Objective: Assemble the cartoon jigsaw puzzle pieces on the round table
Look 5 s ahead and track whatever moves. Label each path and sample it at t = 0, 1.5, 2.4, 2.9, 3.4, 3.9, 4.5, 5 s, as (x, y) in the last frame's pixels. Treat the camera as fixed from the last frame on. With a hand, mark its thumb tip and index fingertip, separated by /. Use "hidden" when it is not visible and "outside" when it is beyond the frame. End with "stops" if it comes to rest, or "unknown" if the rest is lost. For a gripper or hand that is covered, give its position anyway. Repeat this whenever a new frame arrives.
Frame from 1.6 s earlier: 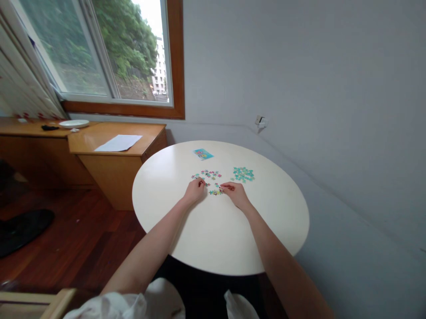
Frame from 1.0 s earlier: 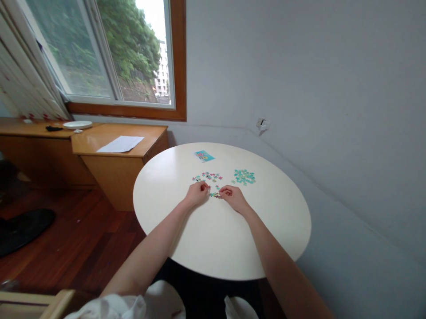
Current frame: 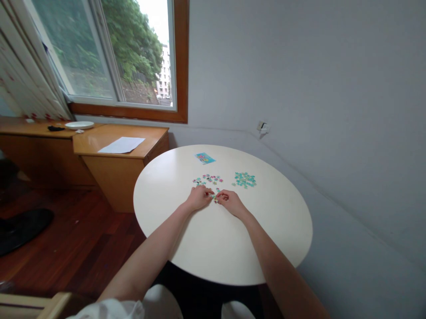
small teal jigsaw piece: (216, 197) (217, 197) (229, 194) stops
right hand: (216, 199)/(216, 199) (217, 200)/(218, 200) (235, 183)/(237, 186) (235, 184)/(236, 186) (233, 186)/(234, 188) stops

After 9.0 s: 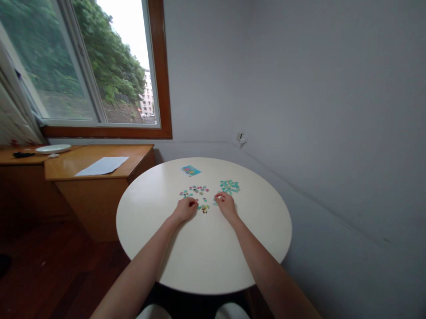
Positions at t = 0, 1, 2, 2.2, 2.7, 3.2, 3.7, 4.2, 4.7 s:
left hand: (194, 205)/(198, 206) (194, 205)/(198, 206) (192, 201)/(196, 203) stops

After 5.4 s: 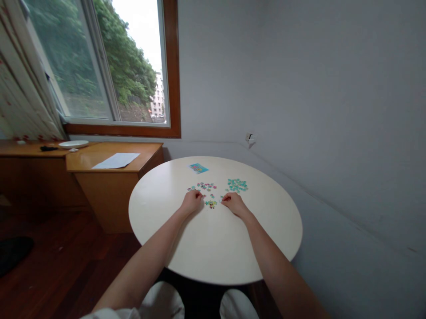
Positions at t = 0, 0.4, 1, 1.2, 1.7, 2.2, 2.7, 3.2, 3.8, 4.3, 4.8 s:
small teal jigsaw piece: (222, 198) (221, 198) (220, 197) (221, 197) (221, 197) (221, 197) (220, 197) (213, 198) (213, 198) (216, 196) (220, 195)
small multicolored jigsaw piece: hidden hidden hidden hidden hidden (195, 190) (194, 190) (208, 198) (210, 199) (208, 195) (206, 194)
left hand: (199, 197)/(203, 198) (199, 196)/(203, 198) (197, 193)/(202, 194) (195, 193)/(201, 192) (195, 194)/(201, 193) (192, 191)/(198, 189) (191, 189)/(196, 187) (208, 196)/(209, 200) (210, 199)/(210, 202) (207, 197)/(210, 195) (205, 195)/(208, 194)
right hand: (222, 202)/(222, 201) (221, 202)/(219, 199) (220, 199)/(217, 196) (221, 197)/(218, 195) (222, 197)/(218, 194) (222, 197)/(218, 194) (221, 197)/(216, 194) (212, 200)/(210, 194) (213, 200)/(212, 196) (214, 197)/(214, 196) (218, 192)/(218, 194)

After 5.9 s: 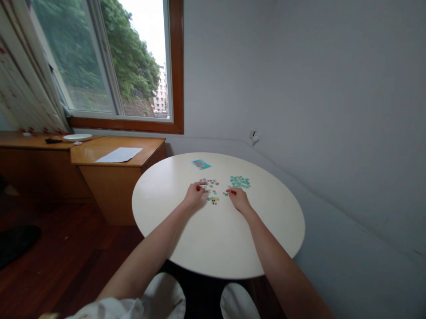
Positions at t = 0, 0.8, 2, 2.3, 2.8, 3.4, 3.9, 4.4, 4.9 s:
small teal jigsaw piece: (226, 193) (224, 194) (223, 196) (223, 196) (223, 196) (218, 191) (214, 193) (216, 192) (222, 196)
left hand: (206, 189)/(207, 185) (205, 190)/(207, 186) (203, 191)/(207, 186) (203, 191)/(207, 187) (203, 191)/(207, 187) (205, 193)/(211, 187) (210, 196)/(215, 189) (210, 194)/(214, 189) (210, 200)/(211, 197)
right hand: (230, 193)/(225, 192) (228, 196)/(224, 195) (224, 198)/(223, 198) (224, 197)/(223, 198) (224, 197)/(224, 198) (219, 191)/(217, 192) (215, 192)/(214, 194) (215, 191)/(216, 192) (222, 186)/(223, 188)

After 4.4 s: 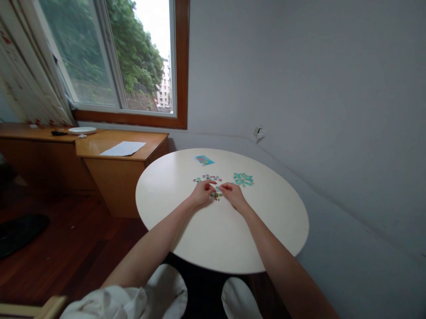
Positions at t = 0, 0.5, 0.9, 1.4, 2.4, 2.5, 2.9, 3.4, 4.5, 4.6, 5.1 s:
left hand: (213, 190)/(217, 185) (213, 196)/(214, 194) (211, 197)/(216, 196) (214, 198)/(215, 198) (200, 176)/(198, 183) (198, 176)/(197, 182) (196, 174)/(197, 180) (197, 175)/(197, 181) (198, 176)/(199, 182) (198, 176)/(199, 182) (219, 196)/(218, 196)
right hand: (219, 187)/(219, 189) (225, 183)/(226, 185) (224, 184)/(225, 186) (222, 186)/(223, 187) (228, 182)/(229, 184) (228, 182)/(229, 184) (227, 183)/(228, 184) stops

